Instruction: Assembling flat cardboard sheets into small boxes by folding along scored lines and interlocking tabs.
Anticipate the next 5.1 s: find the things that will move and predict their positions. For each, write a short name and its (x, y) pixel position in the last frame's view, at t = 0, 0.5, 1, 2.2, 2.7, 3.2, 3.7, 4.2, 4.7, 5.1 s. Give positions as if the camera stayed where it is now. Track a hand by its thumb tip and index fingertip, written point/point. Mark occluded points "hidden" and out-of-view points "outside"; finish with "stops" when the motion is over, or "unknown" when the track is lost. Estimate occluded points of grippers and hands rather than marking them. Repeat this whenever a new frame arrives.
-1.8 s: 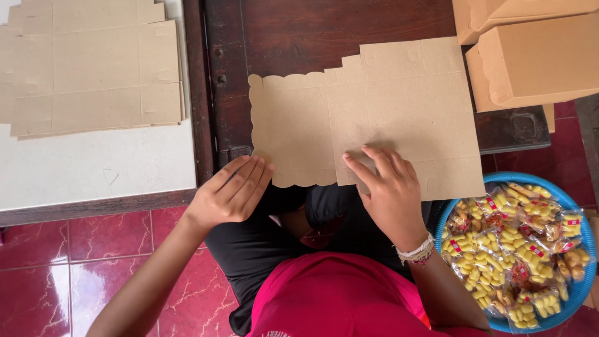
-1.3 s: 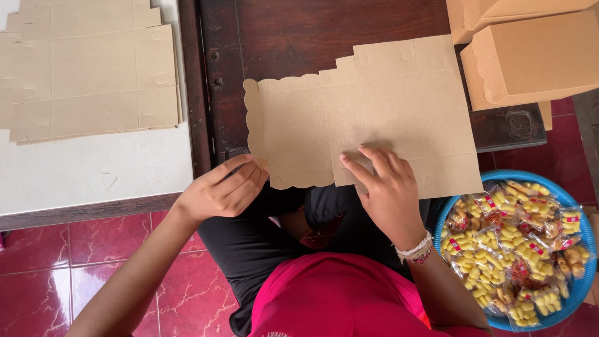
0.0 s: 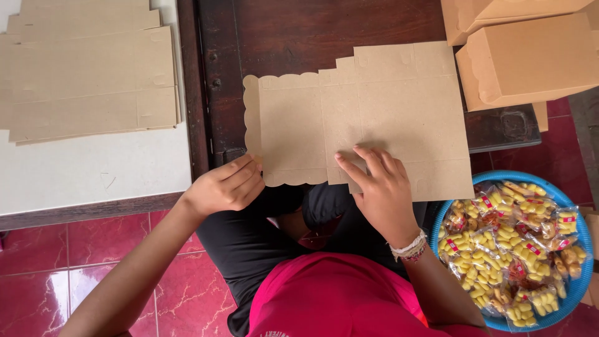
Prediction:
scalloped brown cardboard box blank: (365, 124) (364, 131) (308, 105) (240, 93) (240, 95) (240, 97) (231, 103) stops
left hand: (262, 175)/(258, 170) (241, 165)/(229, 153) (253, 143)/(250, 136) (318, 129)/(338, 93) (327, 152)/(335, 129) (322, 149)/(340, 132) (328, 144)/(347, 122) (335, 146)/(343, 118) (337, 145)/(337, 113) (336, 145)/(337, 112)
right hand: (359, 175)/(337, 158) (359, 182)/(341, 171) (288, 216)/(271, 207) (357, 152)/(355, 140) (352, 150)/(350, 147) (354, 127)/(358, 130) (349, 113)/(353, 110) (352, 121)/(355, 115) (345, 124)/(351, 105) (334, 127)/(351, 95)

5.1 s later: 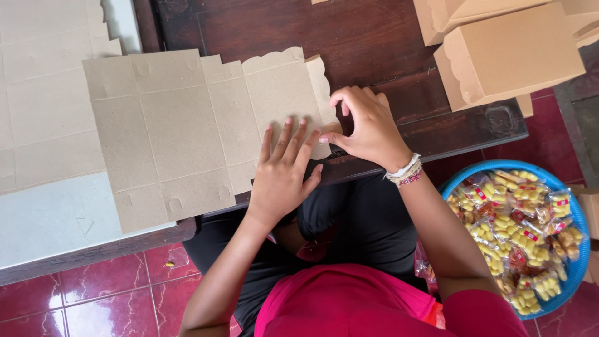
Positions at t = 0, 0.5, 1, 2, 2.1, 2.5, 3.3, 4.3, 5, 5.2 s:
scalloped brown cardboard box blank: (208, 129) (210, 134) (207, 132) (209, 132) (209, 132) (210, 138) (212, 138) (222, 156) (233, 157) (259, 154)
left hand: (323, 162)/(320, 128) (324, 163)/(316, 131) (323, 162)/(318, 129) (324, 162)/(319, 130) (324, 162)/(319, 131) (310, 164)/(310, 143) (287, 172)/(283, 155) (282, 185)/(283, 184) (281, 190)/(289, 187) (282, 221)/(290, 214)
right hand: (319, 142)/(333, 107) (333, 135)/(347, 100) (324, 139)/(333, 105) (330, 132)/(343, 99) (331, 132)/(342, 99) (355, 106)/(349, 98) (309, 164)/(304, 146) (329, 185)/(328, 180) (367, 166)/(352, 158) (427, 144)/(404, 136)

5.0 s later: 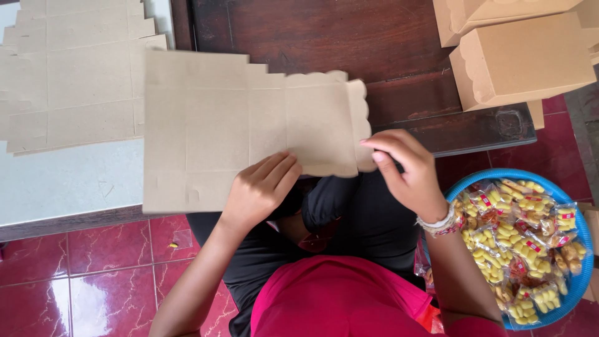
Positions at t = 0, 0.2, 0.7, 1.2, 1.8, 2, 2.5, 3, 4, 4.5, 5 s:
scalloped brown cardboard box blank: (251, 131) (276, 128) (298, 132) (299, 112) (297, 87) (294, 84) (297, 83) (293, 82) stops
left hand: (292, 167)/(300, 166) (292, 193)/(300, 188) (270, 178)/(273, 182) (260, 161)/(269, 156) (271, 142)/(252, 158) (272, 139)/(251, 155) (275, 139)/(251, 148) (276, 139)/(253, 149) (255, 136)/(233, 109) (256, 136)/(241, 109) (258, 134)/(247, 111)
right hand: (376, 149)/(363, 141) (436, 132)/(415, 123) (365, 165)/(358, 152) (355, 156)/(348, 147) (345, 124)/(366, 110) (343, 122)/(365, 100) (340, 130)/(338, 119) (319, 141)/(330, 113) (270, 152)/(270, 123) (305, 144)/(320, 110) (337, 138)/(360, 101)

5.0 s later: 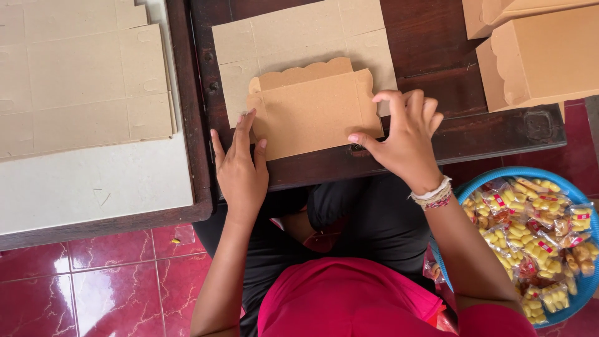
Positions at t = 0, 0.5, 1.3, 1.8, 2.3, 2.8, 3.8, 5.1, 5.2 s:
scalloped brown cardboard box blank: (303, 80) (305, 79) (327, 91) (329, 131) (309, 132) (289, 137) (371, 111) stops
left hand: (264, 138)/(253, 114) (265, 138)/(258, 115) (241, 139)/(236, 126) (174, 151)/(176, 128) (241, 204)/(249, 205) (201, 205)/(202, 209) (279, 185)/(285, 177) (285, 168)/(281, 160) (284, 167)/(282, 157)
right hand: (351, 142)/(377, 103) (360, 138)/(387, 105) (391, 149)/(392, 150) (323, 204)/(308, 207) (288, 211)/(277, 202) (388, 167)/(362, 160) (371, 209)/(371, 174) (322, 156)/(323, 151) (322, 156)/(328, 151)

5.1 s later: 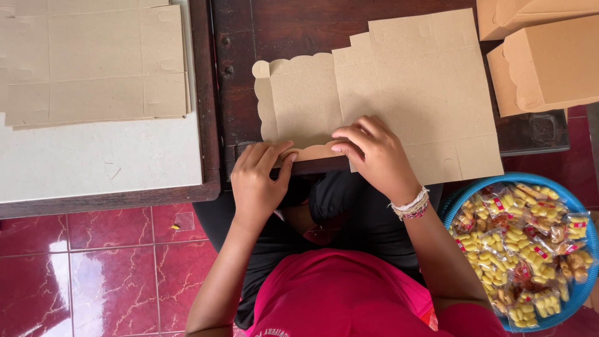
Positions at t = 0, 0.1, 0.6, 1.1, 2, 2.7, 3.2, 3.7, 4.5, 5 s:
scalloped brown cardboard box blank: (384, 101) (383, 101) (383, 100) (381, 99) (378, 97) (377, 99) (372, 100) stops
left hand: (295, 153)/(292, 145) (294, 152)/(293, 141) (288, 155)/(301, 148) (296, 164)/(292, 162) (300, 172)/(292, 168) (299, 175)/(294, 173) (300, 177)/(292, 169) (298, 173)/(282, 168) stops
right hand: (332, 143)/(333, 139) (332, 143)/(338, 138) (344, 142)/(341, 148) (329, 153)/(339, 148) (312, 154)/(320, 131) (286, 157)/(288, 135) (280, 156)/(280, 131) (288, 157)/(292, 117) (305, 154)/(313, 113) (318, 151)/(330, 110)

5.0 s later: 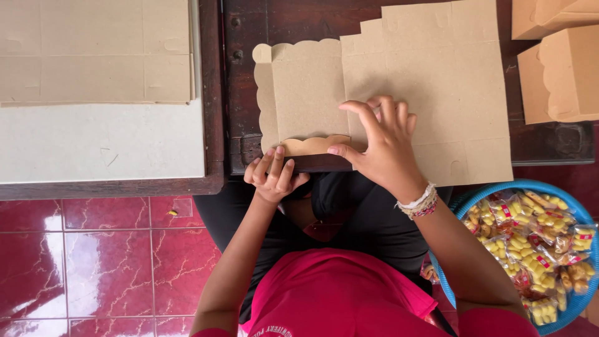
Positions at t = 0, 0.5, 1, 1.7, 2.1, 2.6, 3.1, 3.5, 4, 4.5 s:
scalloped brown cardboard box blank: (389, 94) (388, 95) (393, 102) (376, 109) (340, 137) (280, 144) (284, 95) (295, 85) (286, 94) (286, 95)
left hand: (305, 168)/(292, 163) (303, 167)/(293, 163) (317, 161)/(313, 134) (304, 176)/(249, 165) (281, 173)/(262, 133) (225, 101)/(248, 60) (253, 16)/outside (353, 132)/(361, 89) (361, 150)/(354, 133) (355, 133)/(358, 119)
right hand: (329, 150)/(345, 106) (342, 143)/(357, 113) (391, 192)/(403, 153) (406, 205)/(394, 195) (343, 257)/(336, 243) (427, 149)/(421, 139) (381, 156)/(384, 131) (380, 148)/(379, 131) (386, 151)/(385, 139) (398, 134)/(397, 133)

